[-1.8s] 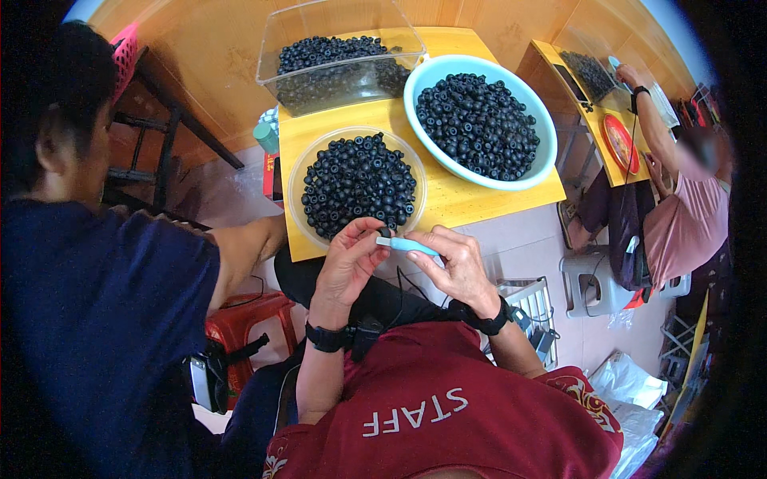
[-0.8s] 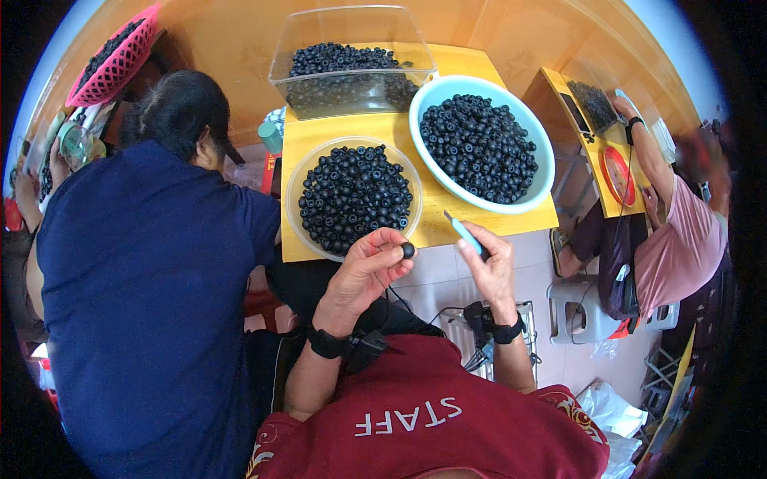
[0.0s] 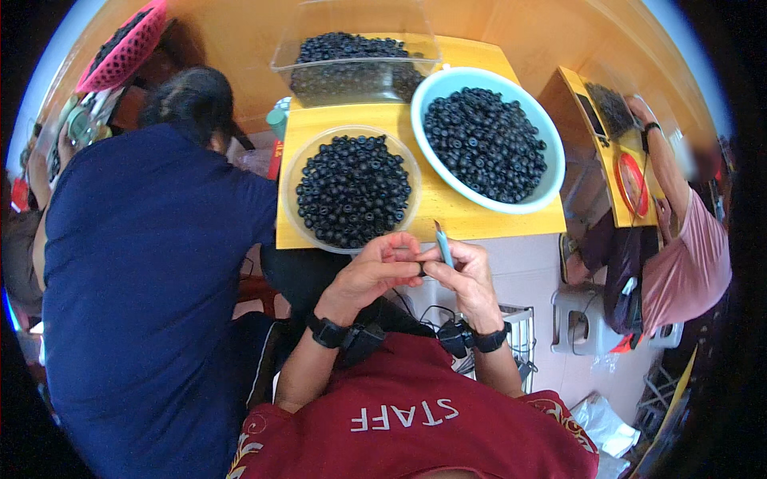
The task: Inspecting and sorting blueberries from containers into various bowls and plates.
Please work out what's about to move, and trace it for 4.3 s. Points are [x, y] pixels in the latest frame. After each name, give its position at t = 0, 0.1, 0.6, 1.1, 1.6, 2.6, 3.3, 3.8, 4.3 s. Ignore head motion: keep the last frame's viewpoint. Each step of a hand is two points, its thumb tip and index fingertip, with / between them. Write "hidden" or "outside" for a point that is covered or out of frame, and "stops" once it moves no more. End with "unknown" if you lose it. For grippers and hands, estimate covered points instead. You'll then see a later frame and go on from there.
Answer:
light blue utility knife: [443, 244] [440, 240] [430, 261] [432, 254] [428, 257] [438, 223] [438, 195] [360, 191] [238, 179]
dark round berry: [422, 268] [419, 270] [410, 245] [406, 248] [400, 245] [380, 262] hidden hidden hidden
left hand: [416, 266]/[417, 252] [411, 267]/[413, 253] [399, 243]/[403, 232] [394, 245]/[399, 234] [389, 245]/[393, 232] [370, 268]/[376, 254] [356, 248]/[362, 231] [342, 237]/[360, 209] [221, 144]/[261, 127]
right hand: [427, 267]/[424, 257] [427, 261]/[420, 260] [435, 268]/[437, 259] [437, 262]/[439, 254] [434, 264]/[433, 253] [441, 234]/[444, 229] [430, 210]/[435, 193] [381, 222]/[371, 187] [288, 321]/[286, 300]

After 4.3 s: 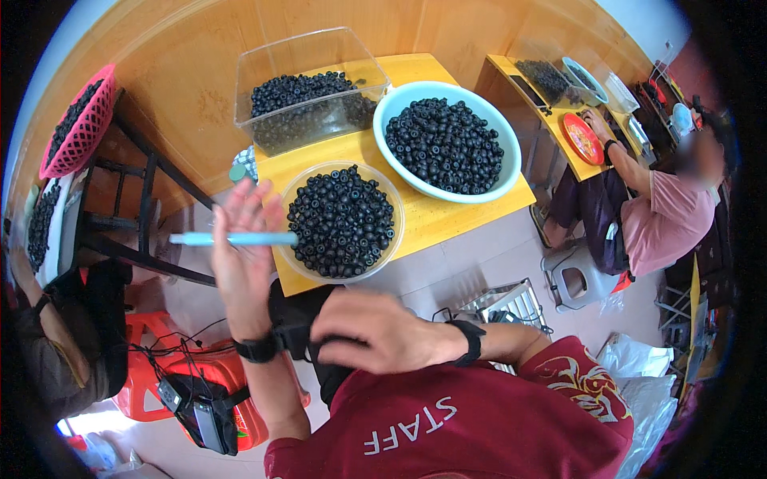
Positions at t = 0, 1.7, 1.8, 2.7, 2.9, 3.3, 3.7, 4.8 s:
light blue utility knife: [237, 238] [144, 151] [145, 153] [324, 302] [375, 250] [410, 242] [400, 246] [393, 240]
left hand: [212, 208]/[246, 183] [125, 117]/[172, 100] [129, 118]/[176, 101] [352, 290]/[338, 256] [343, 282]/[332, 251] [359, 220]/[364, 202] [349, 234]/[337, 226] [340, 250]/[343, 240]
right hand: [330, 356]/[322, 336] [268, 454]/[258, 451] [267, 455]/[258, 451] [359, 312]/[344, 283] [390, 269]/[384, 248] [415, 261]/[410, 249] [406, 263]/[402, 253] [400, 249]/[396, 234]

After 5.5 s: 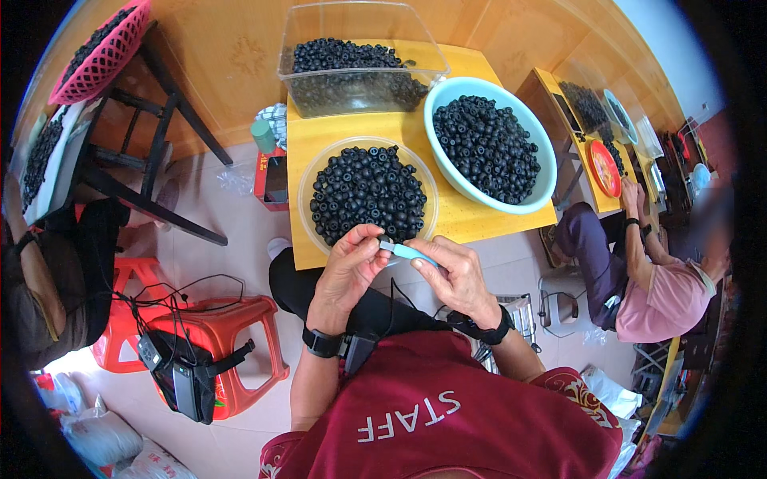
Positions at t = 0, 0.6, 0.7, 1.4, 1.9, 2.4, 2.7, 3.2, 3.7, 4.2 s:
light blue utility knife: [409, 251] [405, 254] [405, 254] [416, 246] [409, 255] [418, 256] [411, 271] [413, 270] [436, 241] [421, 269]
dark round berry: [385, 241] [384, 246] [383, 247] [393, 258] [392, 279] [389, 261] [387, 260] [387, 261] [389, 270] [407, 278]
left hand: [373, 241]/[376, 230] [372, 245]/[375, 236] [372, 246]/[375, 237] [384, 259]/[381, 243] [384, 276]/[382, 258] [380, 262]/[381, 251] [376, 261]/[377, 249] [376, 262]/[376, 251] [381, 276]/[380, 265] [396, 280]/[394, 257]
right hand: [418, 262]/[413, 246] [416, 264]/[410, 248] [417, 265]/[410, 249] [403, 268]/[401, 248] [402, 271]/[392, 276] [419, 267]/[417, 258] [417, 282]/[414, 270] [417, 281]/[416, 269] [437, 251]/[435, 242] [421, 279]/[419, 265]

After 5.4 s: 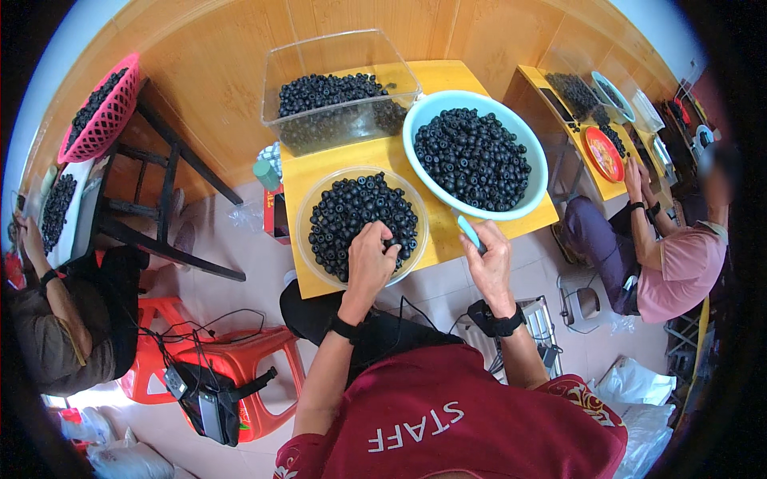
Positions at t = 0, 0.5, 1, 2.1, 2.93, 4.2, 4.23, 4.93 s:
light blue utility knife: [470, 232] [434, 248] [399, 267] [407, 238] [406, 277] [444, 244] [441, 247] [395, 272]
dark round berry: hidden [375, 253] [366, 256] [369, 282] [393, 298] hidden hidden hidden
left hand: [394, 248]/[386, 237] [367, 253]/[367, 241] [363, 262]/[362, 250] [361, 287]/[356, 275] [388, 298]/[382, 280] [352, 243]/[350, 230] [354, 244]/[354, 230] [356, 267]/[358, 254]
right hand: [467, 239]/[467, 228] [432, 256]/[431, 247] [403, 277]/[400, 263] [413, 253]/[413, 242] [396, 305]/[387, 292] [431, 254]/[428, 248] [428, 257]/[425, 250] [399, 280]/[397, 271]

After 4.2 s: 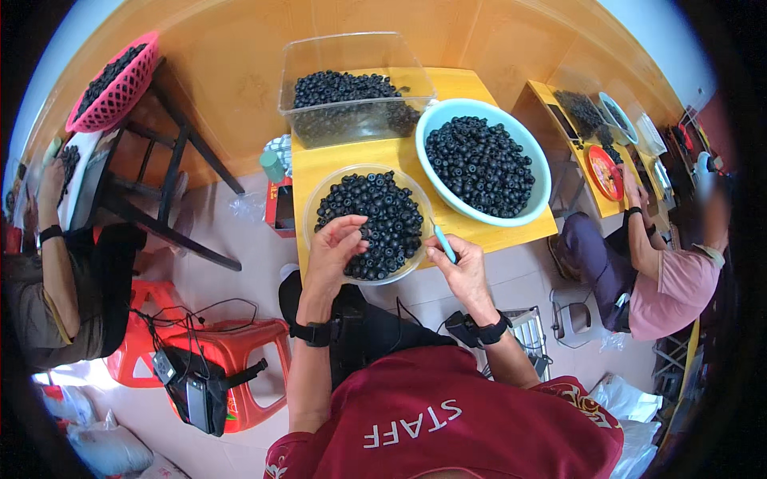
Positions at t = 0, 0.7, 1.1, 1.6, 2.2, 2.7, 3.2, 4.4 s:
light blue utility knife: [443, 242] [399, 261] [395, 265] [403, 245] [398, 258] [407, 260] [482, 181] [416, 251]
dark round berry: hidden [372, 251] [374, 254] [372, 271] [386, 272] [394, 277] hidden hidden
left hand: [359, 232]/[360, 219] [360, 254]/[363, 242] [362, 256]/[364, 244] [365, 268]/[367, 259] [379, 271]/[372, 256] [388, 278]/[386, 259] [326, 252]/[323, 242] [355, 247]/[357, 238]
right hand: [430, 251]/[428, 244] [402, 270]/[401, 261] [399, 274]/[397, 266] [412, 254]/[412, 243] [387, 280]/[387, 261] [394, 284]/[393, 271] [472, 191]/[475, 174] [414, 262]/[412, 249]

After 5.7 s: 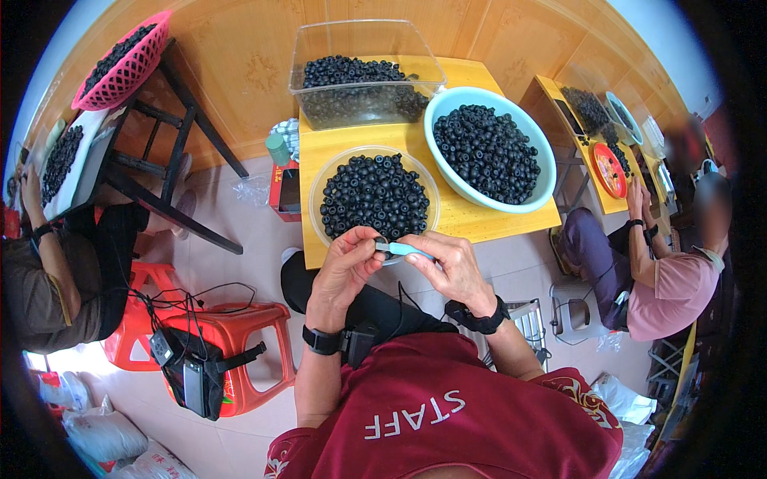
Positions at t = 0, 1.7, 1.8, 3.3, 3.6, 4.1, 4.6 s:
light blue utility knife: [404, 249] [570, 201] [569, 201] [547, 186] [547, 186] stops
left hand: [369, 241]/[373, 233] [296, 234]/[293, 218] [295, 235]/[292, 218] [277, 273]/[289, 274] [273, 266]/[288, 268] [288, 284]/[294, 277] [301, 281]/[308, 272]
right hand: [410, 257]/[406, 244] [556, 204]/[562, 200] [555, 205]/[561, 202] [539, 196]/[547, 188] stops

